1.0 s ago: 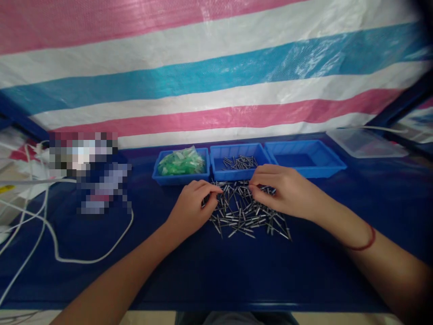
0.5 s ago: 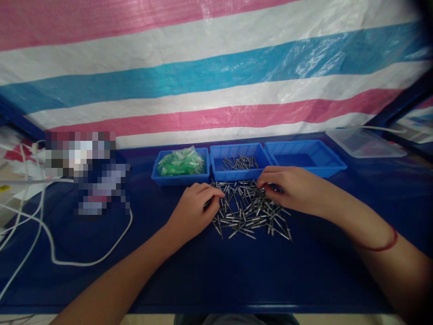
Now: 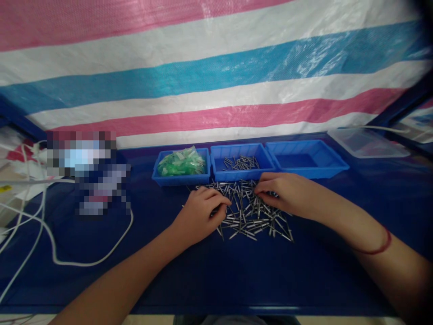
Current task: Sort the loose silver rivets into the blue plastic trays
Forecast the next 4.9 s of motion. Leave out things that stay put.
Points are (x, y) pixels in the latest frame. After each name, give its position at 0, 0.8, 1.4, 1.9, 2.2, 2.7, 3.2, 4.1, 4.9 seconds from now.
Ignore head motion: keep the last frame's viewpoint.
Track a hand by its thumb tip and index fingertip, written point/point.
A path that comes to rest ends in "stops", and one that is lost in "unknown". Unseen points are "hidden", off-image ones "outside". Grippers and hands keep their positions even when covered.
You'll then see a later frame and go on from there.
silver rivet: hidden hidden (235, 201) (232, 201) (232, 202) (249, 162) hidden hidden hidden
left hand: (225, 207)/(232, 206) (247, 241)/(249, 219) (231, 204)/(234, 197) (235, 208)/(234, 206) (233, 207)/(233, 205) (224, 197)/(223, 182) (228, 205)/(228, 208) (235, 214)/(235, 216) (234, 208)/(238, 202)
right hand: (260, 195)/(256, 199) (255, 200)/(255, 203) (246, 202)/(240, 204) (237, 203)/(234, 201) (239, 204)/(233, 205) (258, 165)/(254, 164) (263, 204)/(263, 213) (254, 199)/(254, 201) (239, 206)/(227, 201)

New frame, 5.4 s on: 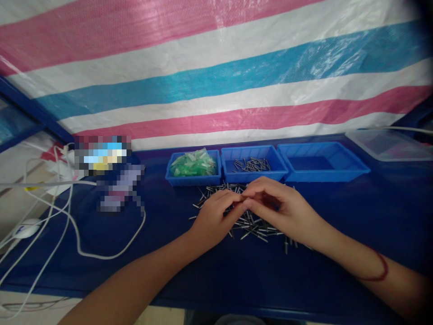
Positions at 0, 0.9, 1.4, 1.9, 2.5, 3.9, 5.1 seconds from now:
silver rivet: (243, 200) (254, 172) hidden hidden hidden hidden hidden
silver rivet: hidden hidden hidden hidden hidden (244, 205) (242, 191)
left hand: (248, 206)/(248, 207) (242, 205)/(244, 193) (242, 208)/(248, 205) (249, 221)/(254, 221) (248, 219)/(254, 219) (251, 215)/(251, 213) (241, 201)/(240, 199)
right hand: (249, 205)/(242, 198) (265, 178)/(257, 179) (275, 167)/(270, 164) (282, 196)/(284, 202) (276, 198)/(276, 199) (250, 205)/(251, 211) (253, 194)/(245, 194)

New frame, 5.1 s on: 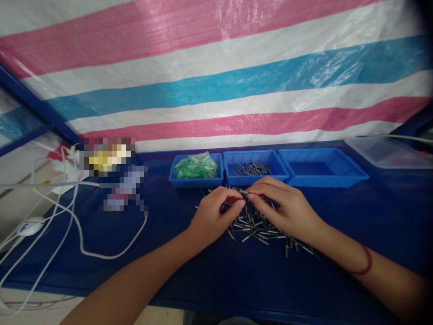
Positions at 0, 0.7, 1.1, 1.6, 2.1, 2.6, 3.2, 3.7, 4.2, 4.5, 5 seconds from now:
pile of silver rivets: (255, 221) (255, 221) (255, 221) (255, 221) (255, 221) (255, 221) (255, 221) (255, 221) (255, 221) (255, 221) (256, 206)
silver rivet: hidden hidden hidden hidden hidden (251, 203) (246, 205) (254, 171) hidden hidden hidden
left hand: (243, 203)/(242, 202) (244, 209)/(248, 208) (259, 242)/(260, 229) (253, 233)/(252, 230) (253, 233)/(255, 230) (257, 218)/(258, 212) (251, 210)/(248, 211) (216, 187)/(218, 186) (192, 220)/(195, 201) (201, 231)/(201, 199) (218, 238)/(216, 197)
right hand: (255, 197)/(248, 197) (293, 173)/(293, 181) (289, 215)/(286, 219) (289, 211)/(281, 217) (281, 209)/(283, 216) (256, 204)/(253, 206) (254, 207)/(247, 207) (266, 173)/(261, 168) (301, 236)/(299, 200) (292, 250)/(292, 198) (281, 247)/(277, 195)

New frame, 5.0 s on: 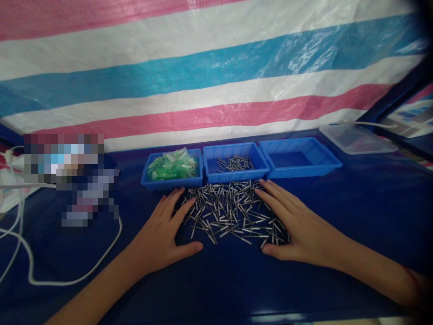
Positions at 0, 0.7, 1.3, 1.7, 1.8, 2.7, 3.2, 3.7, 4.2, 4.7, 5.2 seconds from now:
pile of silver rivets: (233, 212) (226, 212) (234, 224) (213, 212) (215, 218) (241, 212) (240, 207) (216, 214) (222, 205) (223, 203) (221, 200)
left hand: (198, 246)/(194, 200) (229, 235)/(218, 200) (236, 216)/(228, 184) (269, 318)/(281, 270) outside/(299, 321) (234, 215)/(228, 226) (242, 237)/(232, 248) (260, 305)/(259, 287) (236, 275)/(245, 247) (238, 258)/(243, 240) (233, 253)/(239, 237)
right hand: (263, 246)/(257, 192) (239, 230)/(229, 206) (225, 208)/(221, 210) (225, 206)/(222, 208) (224, 206)/(221, 207) (218, 307)/(208, 298) (222, 268)/(214, 264) (237, 243)/(226, 226) (244, 229)/(231, 211) (241, 226)/(230, 210) (238, 219)/(232, 212)

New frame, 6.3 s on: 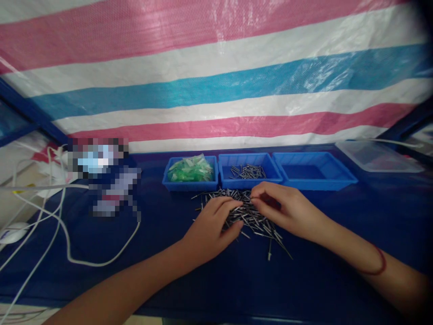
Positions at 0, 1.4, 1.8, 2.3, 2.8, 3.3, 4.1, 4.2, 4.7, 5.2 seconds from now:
silver rivet: (248, 200) (287, 156) hidden hidden hidden hidden hidden hidden hidden hidden
silver rivet: hidden hidden hidden hidden (237, 207) (236, 208) (274, 189) (278, 187) (303, 174) (303, 174)
left hand: (243, 225)/(245, 207) (227, 203)/(226, 197) (210, 235)/(207, 230) (230, 217)/(226, 216) (235, 209)/(236, 204) (235, 209)/(235, 205) (230, 216)/(231, 213) (230, 220)/(231, 214) (226, 220)/(227, 215) (227, 219)/(227, 217)
right hand: (255, 202)/(251, 204) (294, 164)/(294, 167) (265, 194)/(261, 191) (244, 215)/(242, 216) (240, 211)/(235, 208) (239, 213)/(233, 212) (298, 155)/(294, 153) (293, 160)/(288, 159) (234, 233)/(230, 231) (235, 229)/(233, 229)

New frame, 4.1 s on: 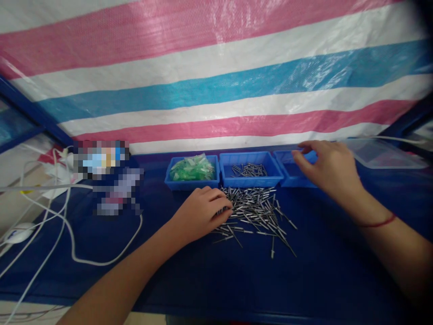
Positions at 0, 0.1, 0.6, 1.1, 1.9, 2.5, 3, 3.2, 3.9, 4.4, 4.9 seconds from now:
silver rivet: (274, 184) (279, 181) (302, 169) stops
silver rivet: hidden hidden hidden hidden (239, 203) (238, 204) (245, 188) (281, 152) (307, 168) stops
left hand: (232, 213)/(232, 210) (232, 217)/(232, 212) (228, 217)/(229, 213) (228, 216)/(229, 214) (238, 227)/(235, 210) (243, 213)/(238, 218) (236, 206)/(233, 201) (242, 221)/(241, 208) (239, 217)/(235, 216) (235, 205)/(234, 207) (234, 201)/(234, 204)
right hand: (298, 152)/(294, 150) (293, 156)/(288, 156) (235, 230)/(232, 229) (237, 226)/(235, 226) (244, 208)/(238, 210) (243, 206)/(242, 210) (257, 190)/(254, 192) (288, 159)/(286, 162) (245, 211)/(241, 213) (243, 208)/(239, 210) (243, 206)/(235, 206)

